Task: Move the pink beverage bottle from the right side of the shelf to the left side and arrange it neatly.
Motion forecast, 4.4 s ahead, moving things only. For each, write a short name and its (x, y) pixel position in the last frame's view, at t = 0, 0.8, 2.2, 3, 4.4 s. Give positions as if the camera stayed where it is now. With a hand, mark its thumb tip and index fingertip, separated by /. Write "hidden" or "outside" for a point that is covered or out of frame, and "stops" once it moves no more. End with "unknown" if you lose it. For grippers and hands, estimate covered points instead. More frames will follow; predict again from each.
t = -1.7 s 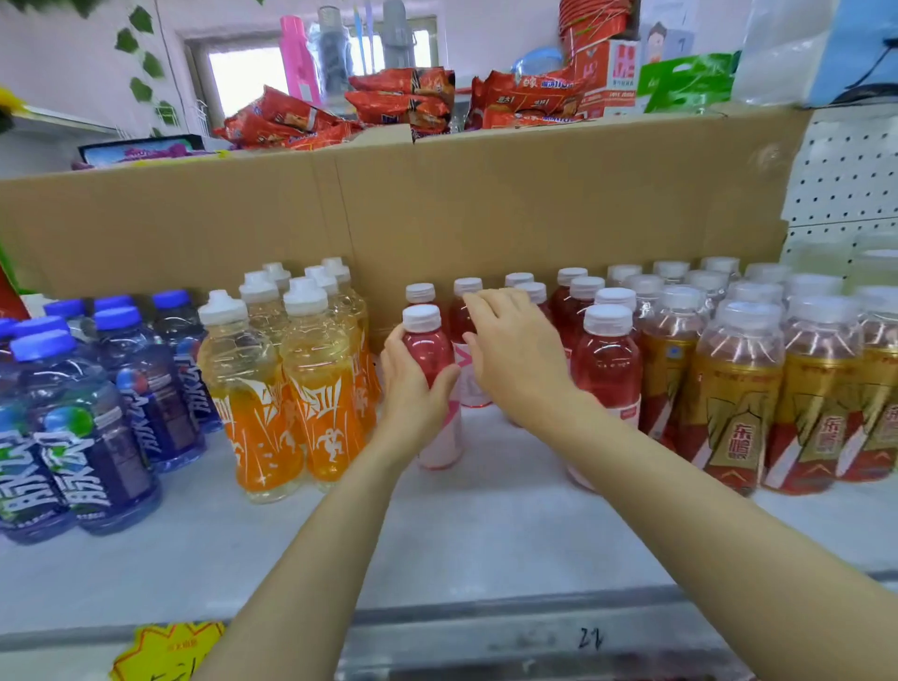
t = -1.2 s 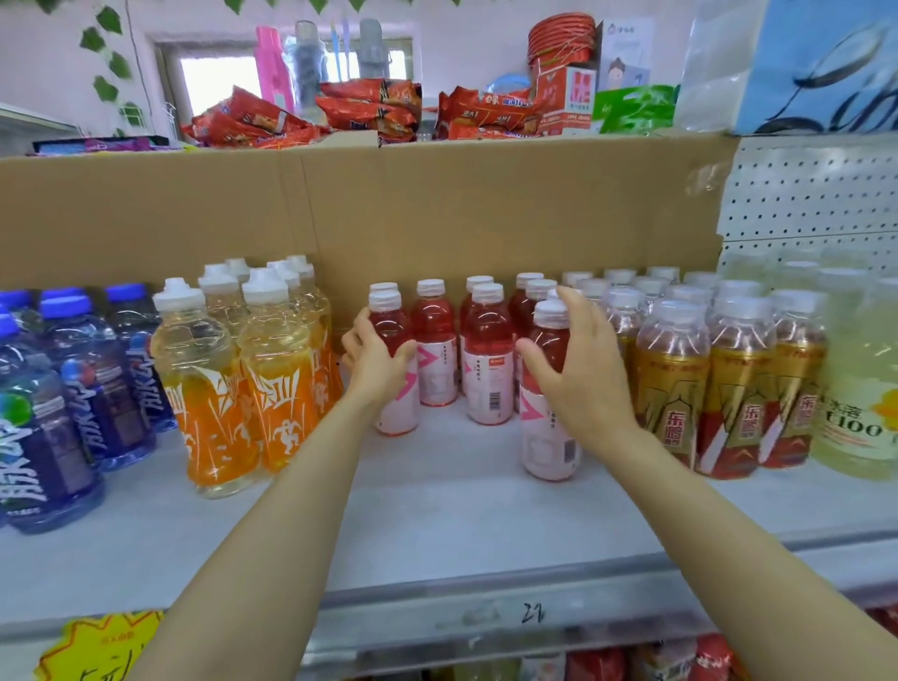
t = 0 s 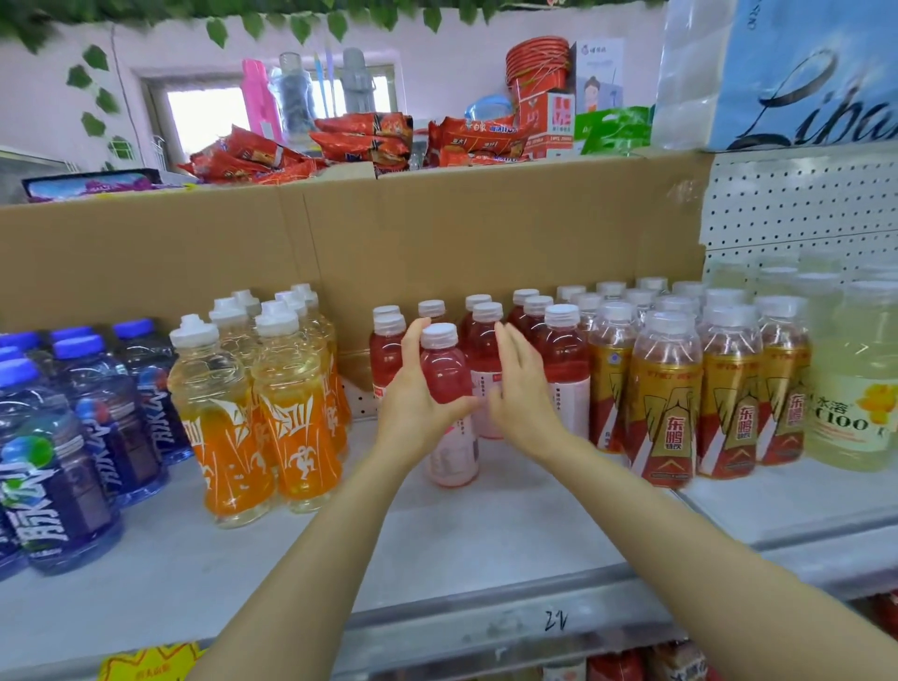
pink beverage bottle: (449, 407) (449, 387) (435, 339) hidden hidden
pink beverage bottle: (565, 376) (565, 376) (462, 396) (398, 405) (411, 413)
pink beverage bottle: (535, 334) (535, 334) (546, 361) (495, 399) (460, 398)
pink beverage bottle: (521, 317) (521, 317) (521, 317) (521, 317) (532, 353)
left hand: (481, 403)/(431, 317) (477, 345)/(431, 307) (488, 393)/(442, 376) (427, 438)/(377, 398) (486, 343)/(454, 284)
right hand: (501, 386)/(504, 326) (498, 342)/(484, 312) (526, 319)/(542, 290) (475, 336)/(490, 317) (518, 305)/(520, 287)

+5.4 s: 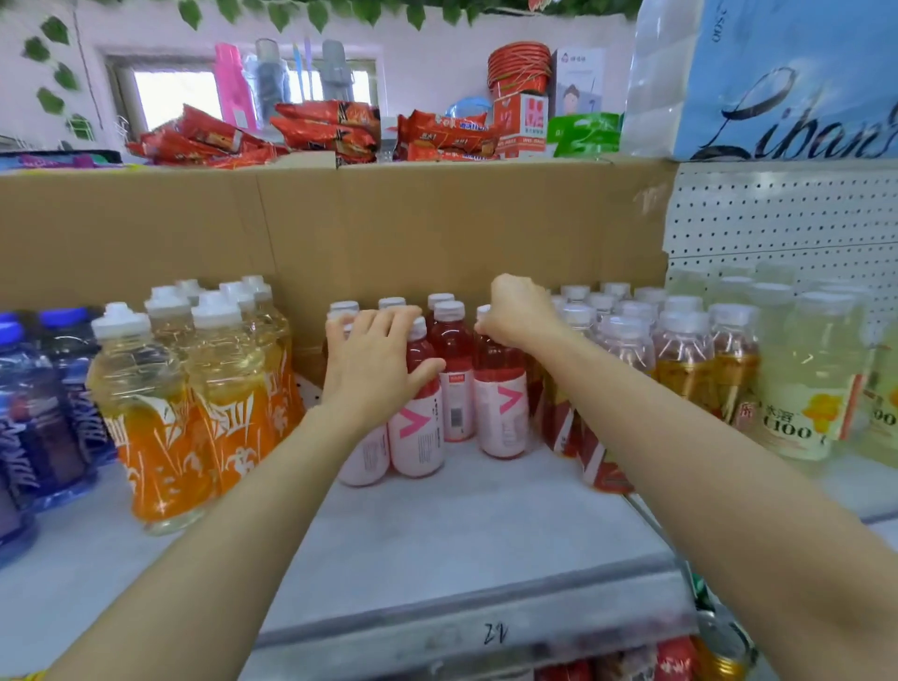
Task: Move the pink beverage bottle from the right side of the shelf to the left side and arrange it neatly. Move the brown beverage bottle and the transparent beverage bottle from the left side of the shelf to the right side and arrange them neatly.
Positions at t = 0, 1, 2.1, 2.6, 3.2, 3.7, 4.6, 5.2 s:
pink beverage bottle: (501, 385) (468, 392) stops
group of brown beverage bottles: (659, 382) (659, 382) (680, 385) (668, 384) stops
pale yellow C100 bottle: (810, 382) (810, 382) (810, 382) (810, 382) (810, 382) (810, 382) (809, 407) (732, 419)
left hand: (443, 351)/(415, 306) (444, 393)/(383, 305) (684, 415)/(589, 324) (664, 417)/(581, 327) (686, 420)/(577, 331) (690, 387)/(616, 322) (826, 379)/(785, 322) outside
right hand: (490, 316)/(502, 317) (453, 403)/(478, 361) (683, 402)/(770, 325) (670, 408)/(763, 332) (691, 403)/(758, 338) (743, 427)/(759, 364) (896, 398)/outside (890, 418)/outside

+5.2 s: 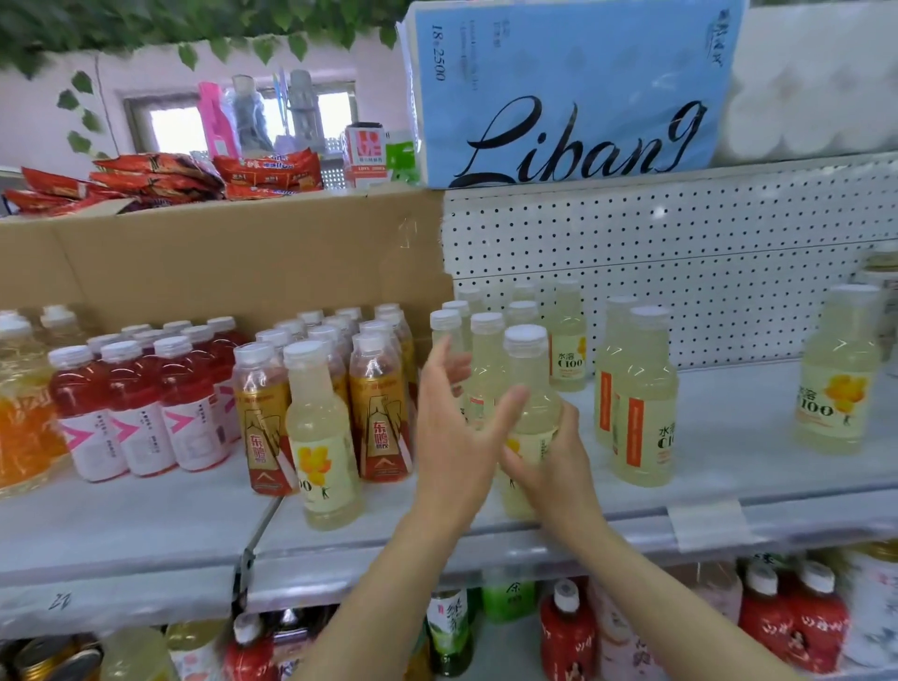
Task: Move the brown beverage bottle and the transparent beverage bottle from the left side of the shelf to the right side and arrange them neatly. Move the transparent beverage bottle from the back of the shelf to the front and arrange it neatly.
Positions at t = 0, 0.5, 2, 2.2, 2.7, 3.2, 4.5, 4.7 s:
pale yellow C100 bottle: (530, 423) (407, 435) (320, 440) stops
pale yellow C100 bottle: (448, 365) (448, 365) (489, 395) (492, 391) (455, 393) (463, 405) (392, 442) (392, 442)
pale yellow C100 bottle: (487, 376) (494, 395) (700, 385) stops
pale yellow C100 bottle: hidden hidden (549, 339) (549, 339) (523, 366) (525, 377) (484, 409) (459, 423)
left hand: (523, 384)/(466, 337) (434, 379)/(406, 363) (514, 385)/(465, 368) (519, 381)/(463, 358) (500, 385)/(435, 356) (524, 390)/(455, 359) (337, 342)/(287, 309) (483, 313)/(482, 271)
right hand: (490, 441)/(533, 395) (472, 410)/(519, 367) (667, 387)/(702, 357) (723, 363)/(770, 324) (496, 396)/(547, 350) (498, 375)/(538, 350) (460, 416)/(489, 383) (436, 428)/(465, 392)

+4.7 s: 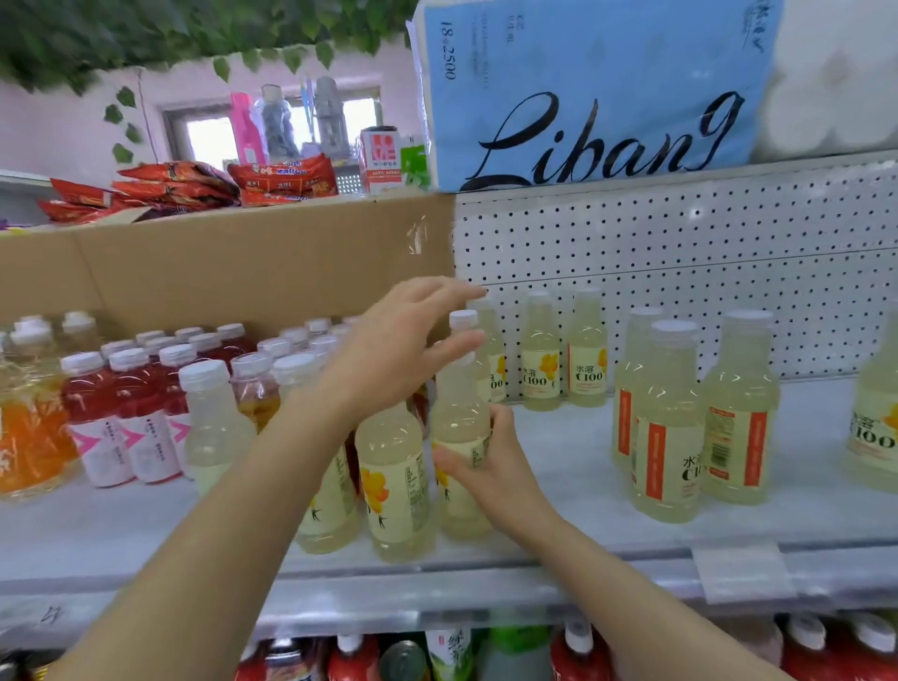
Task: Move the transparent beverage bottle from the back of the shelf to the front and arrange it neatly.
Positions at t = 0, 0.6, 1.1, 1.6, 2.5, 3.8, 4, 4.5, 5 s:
pale yellow C100 bottle: (462, 442) (458, 447) (458, 447) (458, 447) (458, 447) (458, 447) (458, 447) (458, 447) (514, 417)
pale yellow C100 bottle: (467, 362) (468, 355) (472, 368) (469, 368) (468, 364) (465, 362) (465, 362) (462, 351) (461, 385)
pale yellow C100 bottle: (540, 351) (540, 351) (540, 351) (540, 351) (500, 345) (488, 325) stops
pale yellow C100 bottle: (586, 348) (586, 348) (586, 348) (586, 348) (586, 348) (551, 349) stops
left hand: (481, 328)/(484, 281) (478, 303)/(475, 315) (477, 344)/(481, 329) (477, 343)/(474, 325) (477, 346)/(474, 325) (476, 345)/(471, 326) (477, 346)/(469, 325) (475, 346)/(475, 323) (462, 340)/(466, 313)
right hand: (434, 448)/(468, 410) (439, 376)/(466, 353) (486, 349)/(491, 342) (465, 358)/(471, 346) (480, 365)/(513, 352) (529, 357)/(562, 355) (533, 357)/(568, 352) (481, 376)/(485, 361) (483, 436)/(513, 391)

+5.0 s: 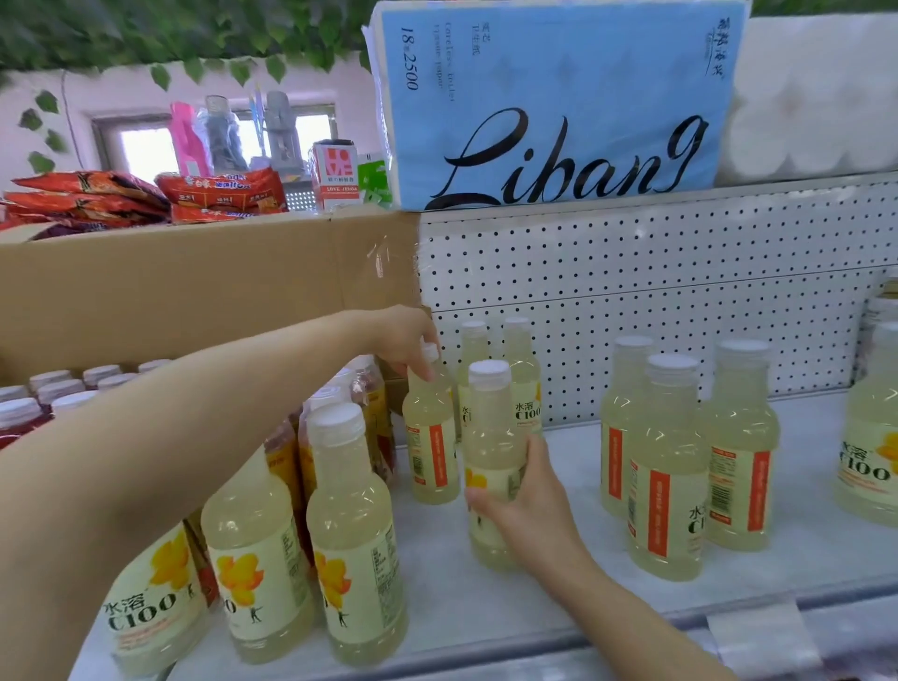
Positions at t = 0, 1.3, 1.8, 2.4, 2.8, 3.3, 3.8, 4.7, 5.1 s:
pale yellow C100 bottle: (355, 536) (355, 536) (353, 505) (419, 482) (440, 473) (448, 480) (448, 480) (448, 480) (440, 473)
pale yellow C100 bottle: (497, 465) (485, 407) (498, 403) stops
pale yellow C100 bottle: (432, 425) (433, 404) (433, 404) (433, 404) (433, 404) (433, 404) (433, 404) (433, 404) hidden
pale yellow C100 bottle: (668, 468) (668, 468) (668, 468) (661, 461) (655, 472) (696, 470) (544, 498) (546, 496) (537, 478)
pale yellow C100 bottle: (627, 425) (627, 425) (627, 425) (627, 425) (627, 425) (629, 419) (576, 413) (548, 399) (549, 399)
left hand: (432, 375)/(436, 343) (429, 346)/(437, 311) (407, 527)/(279, 471) (467, 516)/(378, 449) (477, 477)/(398, 428) (664, 440)/(619, 420) (595, 554)/(554, 459) (589, 573)/(548, 488) (482, 504)/(390, 466)
right hand: (463, 491)/(495, 436) (479, 428)/(509, 400) (533, 517)/(547, 465) (630, 488)/(700, 433) (614, 486)/(661, 451) (651, 477)/(694, 434) (543, 422)/(576, 401) (546, 410)/(565, 407) (518, 534)/(531, 466)

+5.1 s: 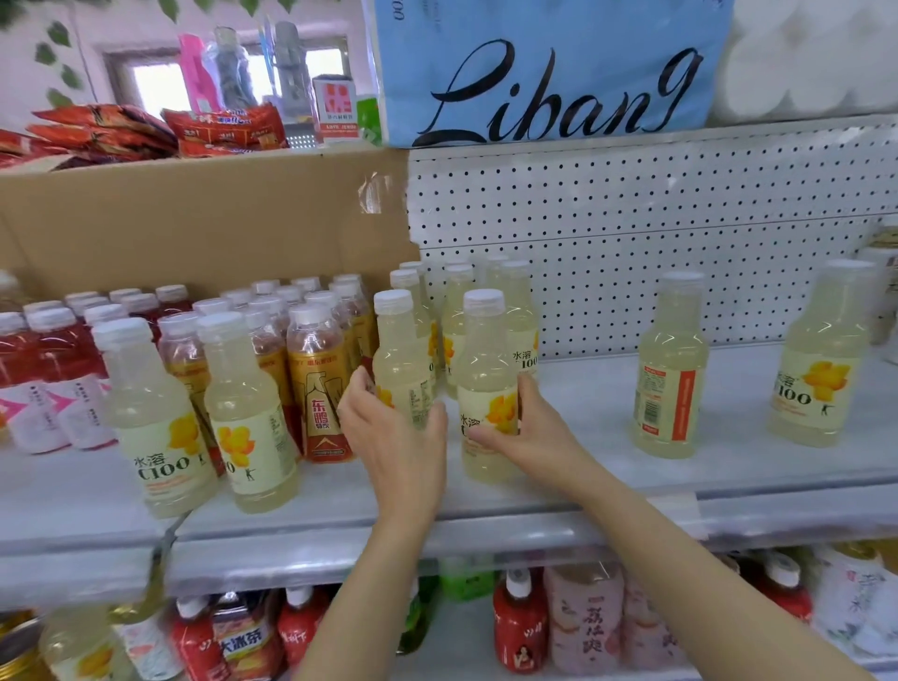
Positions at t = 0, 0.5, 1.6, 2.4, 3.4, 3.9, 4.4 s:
pale yellow C100 bottle: (250, 414) (250, 414) (250, 414) (244, 408) (415, 369) stops
pale yellow C100 bottle: (403, 376) (419, 362) (407, 348) (408, 355) hidden hidden hidden
pale yellow C100 bottle: (671, 366) (671, 366) (671, 366) (671, 366) (572, 358) (536, 345) (538, 346)
pale yellow C100 bottle: (488, 386) (483, 360) (465, 351) stops
left hand: (439, 406)/(362, 370) (447, 400)/(391, 375) (440, 392)/(385, 372) (297, 413)/(198, 389) (456, 378)/(399, 367) (462, 390)/(407, 370) (461, 389)/(403, 367)
right hand: (468, 431)/(486, 378) (459, 401)/(491, 358) (447, 392)/(478, 357) (489, 404)/(512, 366) (543, 381)/(580, 360) (509, 372)/(547, 351) (721, 363)/(781, 336)

